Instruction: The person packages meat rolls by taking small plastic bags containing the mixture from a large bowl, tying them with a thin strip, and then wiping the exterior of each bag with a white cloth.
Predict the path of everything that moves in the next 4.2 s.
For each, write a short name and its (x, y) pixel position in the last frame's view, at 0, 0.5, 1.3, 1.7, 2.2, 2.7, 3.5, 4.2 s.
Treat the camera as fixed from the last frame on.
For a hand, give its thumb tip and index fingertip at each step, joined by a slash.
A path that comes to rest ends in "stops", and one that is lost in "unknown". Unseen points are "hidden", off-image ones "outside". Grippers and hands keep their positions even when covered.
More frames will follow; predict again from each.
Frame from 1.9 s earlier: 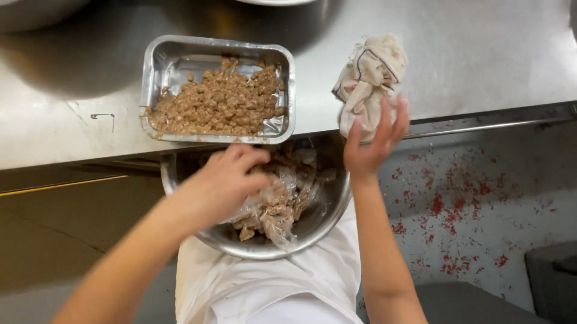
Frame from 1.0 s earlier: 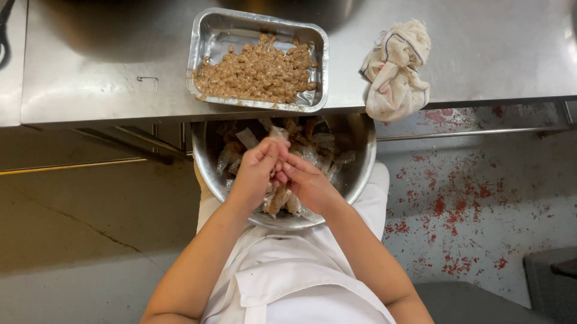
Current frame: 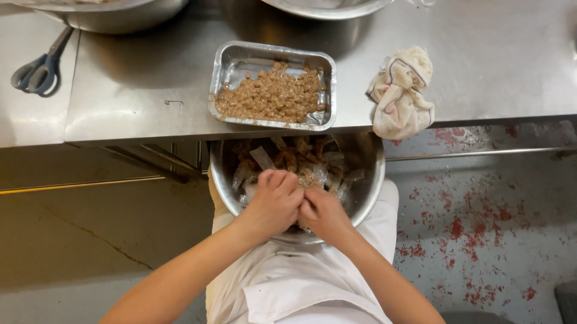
white cloth with dark stripe: (402, 94) (402, 94) (402, 94) (402, 94) (402, 94) (402, 94) (403, 99) (319, 188)
meat roll in clear plastic bag: (300, 212) (381, 200) (296, 204) (331, 199) (311, 213) (307, 228) (352, 220) (299, 216)
left hand: (298, 202)/(294, 199) (271, 145)/(270, 120) (300, 174)/(297, 167) (287, 136)/(280, 118) (310, 206)/(311, 205) (306, 216)/(310, 217) (385, 154)/(394, 147) (296, 200)/(300, 199)
right hand: (303, 200)/(305, 209) (369, 189)/(363, 193) (301, 194)/(302, 197) (331, 191)/(326, 191) (313, 202)/(309, 200) (312, 212)/(315, 211) (361, 203)/(357, 204) (302, 200)/(304, 213)

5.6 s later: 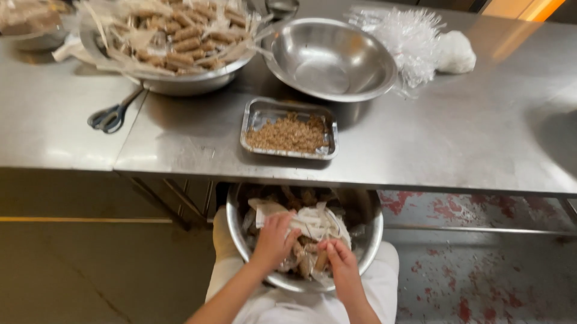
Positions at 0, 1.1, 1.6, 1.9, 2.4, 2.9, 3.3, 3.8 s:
white cloth with dark stripe: (307, 225) (318, 233) (307, 242) (330, 239) (345, 221) stops
meat roll in clear plastic bag: hidden hidden hidden (280, 230) (304, 238) (291, 244) (300, 250) (378, 245)
left hand: (297, 233)/(297, 218) (313, 240)/(307, 209) (266, 149)/(268, 128) (280, 226)/(277, 221) (305, 227)/(309, 223) (276, 191)/(279, 197) (295, 236)/(303, 222) (296, 187)/(300, 189)
right hand: (327, 245)/(319, 249) (330, 242)/(322, 237) (334, 219)/(331, 219) (339, 242)/(341, 235) (326, 224)/(313, 211) (295, 232)/(290, 239) (298, 233)/(292, 238) (376, 248)/(368, 250)

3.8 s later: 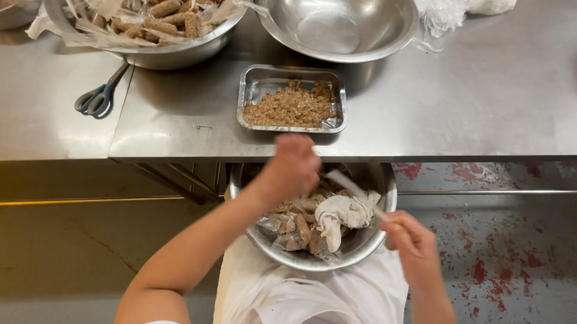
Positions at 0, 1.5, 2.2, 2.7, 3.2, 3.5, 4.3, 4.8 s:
white cloth with dark stripe: (343, 216) (343, 216) (343, 216) (357, 212) (343, 192) stops
meat roll in clear plastic bag: (389, 227) (323, 234) (346, 240) (350, 228) (350, 214) (224, 41) hidden hidden
meat roll in clear plastic bag: hidden hidden hidden hidden hidden (288, 210) (313, 217) (315, 232)
left hand: (297, 167)/(302, 169) (319, 231)/(318, 230) (342, 212)/(346, 207) (357, 214)/(357, 213) (347, 219)/(350, 190) (239, 110)/(230, 70) (309, 158)/(316, 167) (274, 172)/(284, 162)
right hand: (387, 230)/(378, 232) (326, 230)/(325, 222) (346, 223)/(340, 223) (354, 223)/(349, 227) (355, 210)/(348, 201) (291, 206)/(292, 204) (320, 192)/(312, 196) (311, 220)/(303, 220)

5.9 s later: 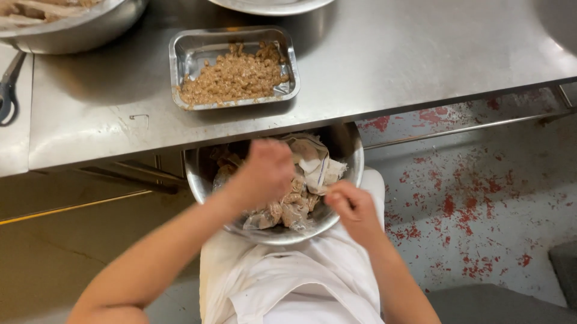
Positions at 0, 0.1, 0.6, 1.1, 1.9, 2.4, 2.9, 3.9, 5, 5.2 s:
white cloth with dark stripe: (316, 163) (316, 163) (316, 163) (316, 163) (316, 163) (316, 163) (316, 163) (331, 165) (309, 162) (309, 162)
meat roll in clear plastic bag: (344, 202) (394, 202) (324, 202) (277, 208) (288, 217) (290, 220) (315, 214) (325, 211) hidden hidden
left hand: (286, 170)/(284, 170) (251, 117)/(249, 117) (211, 118)/(224, 89) (268, 192)/(280, 205) (280, 207)/(283, 203) (288, 214)/(290, 214) (314, 200)/(316, 203) (341, 154)/(339, 152) (257, 179)/(254, 166) (267, 161)/(279, 169)
right hand: (332, 192)/(327, 199) (381, 186)/(368, 192) (316, 198)/(314, 199) (273, 179)/(274, 177) (290, 201)/(286, 199) (292, 212)/(296, 210) (319, 200)/(311, 192) (335, 203)/(328, 203) (270, 161)/(265, 161) (277, 174)/(269, 171)

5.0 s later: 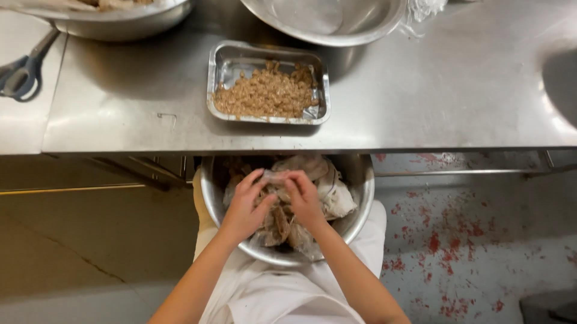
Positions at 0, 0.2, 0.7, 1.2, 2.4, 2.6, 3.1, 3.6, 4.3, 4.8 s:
meat roll in clear plastic bag: (279, 216) (288, 220) (288, 248) (294, 237) (296, 237) (279, 234) (267, 242) (277, 217) (290, 226) (285, 247)
small bent metal pin: (168, 115) (168, 115) (168, 115) (168, 115) hidden hidden hidden hidden (278, 225) (147, 115)
left hand: (274, 195)/(271, 181) (294, 181)/(302, 190) (257, 163)/(264, 184) (290, 225)/(289, 216) (288, 215)/(292, 223) (283, 210)/(287, 207) (176, 129)/(171, 126) (205, 160)/(200, 160) (284, 218)/(280, 218) (151, 110)/(150, 111)
right hand: (287, 178)/(282, 177) (296, 193)/(288, 189) (293, 232)/(284, 237) (293, 223)/(288, 226) (307, 217)/(306, 222) (283, 232)/(282, 231) (278, 236)/(277, 235) (298, 207)/(296, 204) (297, 210)/(295, 210) (296, 242)/(294, 244)

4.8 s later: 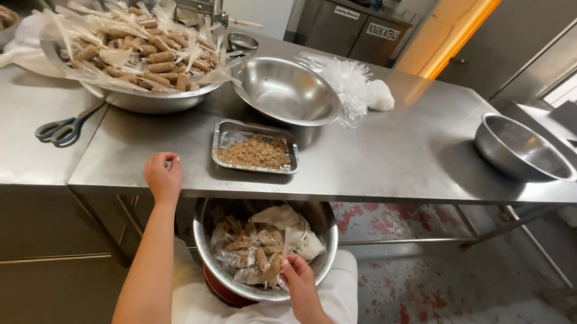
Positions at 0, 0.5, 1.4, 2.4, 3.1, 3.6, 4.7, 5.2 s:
white cloth with dark stripe: (292, 229) (292, 229) (292, 229) (292, 229) (292, 229) (292, 229) (295, 228) (306, 220)
meat roll in clear plastic bag: (273, 269) (261, 282) (278, 228) (291, 253) (287, 278) (303, 263) (329, 256) (314, 237)
small bent metal pin: (169, 165) (158, 157) (260, 197) (179, 157) stops
left hand: (176, 160)/(176, 160) (160, 163)/(159, 151) (259, 190)/(263, 185) (290, 245)/(296, 241) (283, 271)/(282, 269) (307, 257)/(304, 257) (309, 243)/(309, 239) (309, 215)/(315, 211)
right hand: (283, 264)/(281, 265) (269, 275)/(269, 279) (285, 223)/(288, 225) (292, 246)/(289, 245) (288, 271)/(290, 264) (305, 258)/(304, 253) (335, 246)/(326, 246) (312, 236)/(309, 236)

